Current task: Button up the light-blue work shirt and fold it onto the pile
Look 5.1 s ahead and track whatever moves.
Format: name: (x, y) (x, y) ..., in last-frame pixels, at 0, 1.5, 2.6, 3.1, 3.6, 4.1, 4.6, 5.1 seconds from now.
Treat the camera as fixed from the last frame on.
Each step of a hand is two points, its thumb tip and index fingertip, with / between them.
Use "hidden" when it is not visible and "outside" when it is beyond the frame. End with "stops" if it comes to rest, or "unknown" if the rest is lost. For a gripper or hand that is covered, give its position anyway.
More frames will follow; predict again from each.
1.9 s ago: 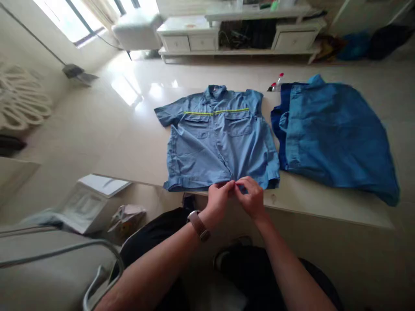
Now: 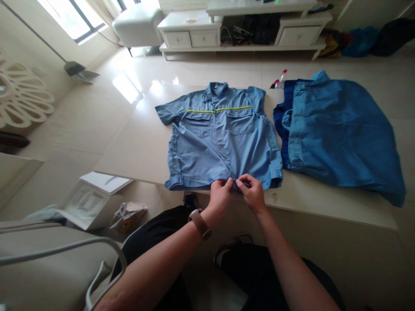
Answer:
light-blue work shirt with yellow stripe: (223, 136) (222, 137) (211, 167) (213, 167) (211, 157) (212, 159) (215, 162) (216, 166)
left hand: (236, 176)/(234, 183) (235, 185)/(234, 186) unknown
right hand: (236, 180)/(238, 184) (236, 181)/(239, 184) (225, 217)/(228, 221) (220, 213)/(220, 210) (220, 208)/(216, 195) (219, 203)/(218, 193) (223, 202)/(221, 197) (232, 205)/(229, 204)

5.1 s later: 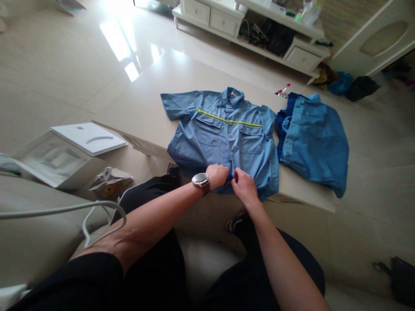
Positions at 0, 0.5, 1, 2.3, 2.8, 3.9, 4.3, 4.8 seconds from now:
left hand: (224, 180)/(225, 180) (227, 176)/(227, 180) (229, 171)/(230, 173) (225, 166)/(226, 166) (232, 171)/(234, 171) (235, 172)/(241, 173) stops
right hand: (236, 180)/(233, 179) (238, 177)/(236, 176) (242, 178)/(241, 178) (246, 174)/(244, 173) (248, 172)/(250, 171) (248, 168)/(249, 167) (242, 167)/(244, 165) (241, 171)/(242, 165)

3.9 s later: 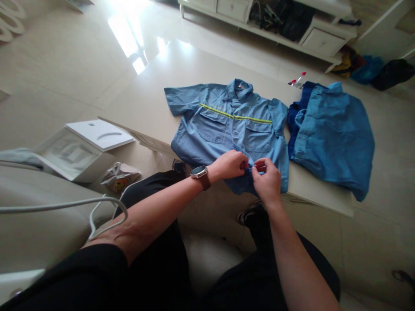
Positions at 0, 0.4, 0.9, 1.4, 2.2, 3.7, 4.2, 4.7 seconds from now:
left hand: (241, 170)/(246, 172) (241, 169)/(245, 171) (241, 168)/(246, 170) (248, 165)/(246, 168) stops

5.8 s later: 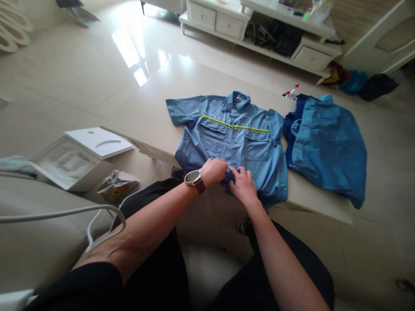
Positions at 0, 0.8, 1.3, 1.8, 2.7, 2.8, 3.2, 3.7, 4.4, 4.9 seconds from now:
left hand: (222, 173)/(225, 174) (227, 169)/(229, 172) (231, 173)/(231, 172) (234, 167)/(237, 168) (236, 167)/(240, 167) (236, 167)/(240, 167) (241, 165)/(241, 167) (240, 167)/(241, 164) (245, 162)/(241, 164) (244, 162)/(240, 162)
right hand: (232, 180)/(228, 168) (237, 175)/(233, 176) (241, 175)/(238, 173) (239, 170)/(239, 168) (243, 166)/(243, 164) stops

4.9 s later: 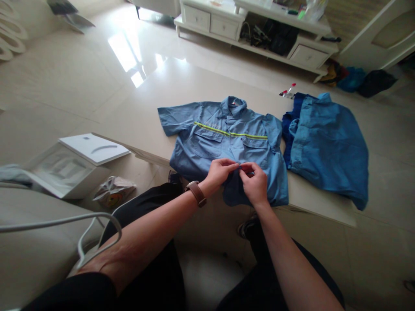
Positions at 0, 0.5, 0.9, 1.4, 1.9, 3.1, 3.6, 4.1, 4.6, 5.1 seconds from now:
light-blue work shirt with yellow stripe: (230, 154) (230, 154) (230, 153) (230, 156) (229, 166) (229, 169) stops
left hand: (241, 166)/(237, 166) (237, 167)/(235, 165) (239, 172)/(237, 165) (234, 178)/(238, 173) (229, 193)/(233, 194) (227, 175)/(229, 175) (232, 171)/(234, 171) (233, 171)/(237, 172) (240, 169)/(237, 170) (235, 174)/(238, 168)

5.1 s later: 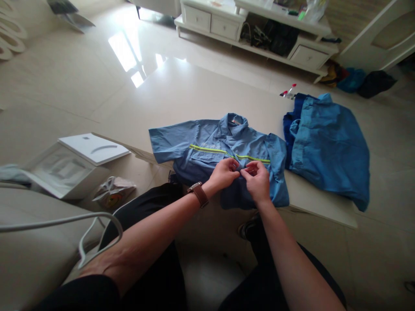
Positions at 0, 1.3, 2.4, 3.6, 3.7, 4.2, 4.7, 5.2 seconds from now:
light-blue work shirt with yellow stripe: (231, 172) (230, 179) stops
left hand: (237, 175)/(239, 169) (229, 175)/(233, 171) (234, 169)/(237, 169) (240, 167)/(240, 167) (239, 168)/(241, 166) (240, 169)/(242, 165) (243, 166)/(239, 168) (239, 167)/(237, 166)

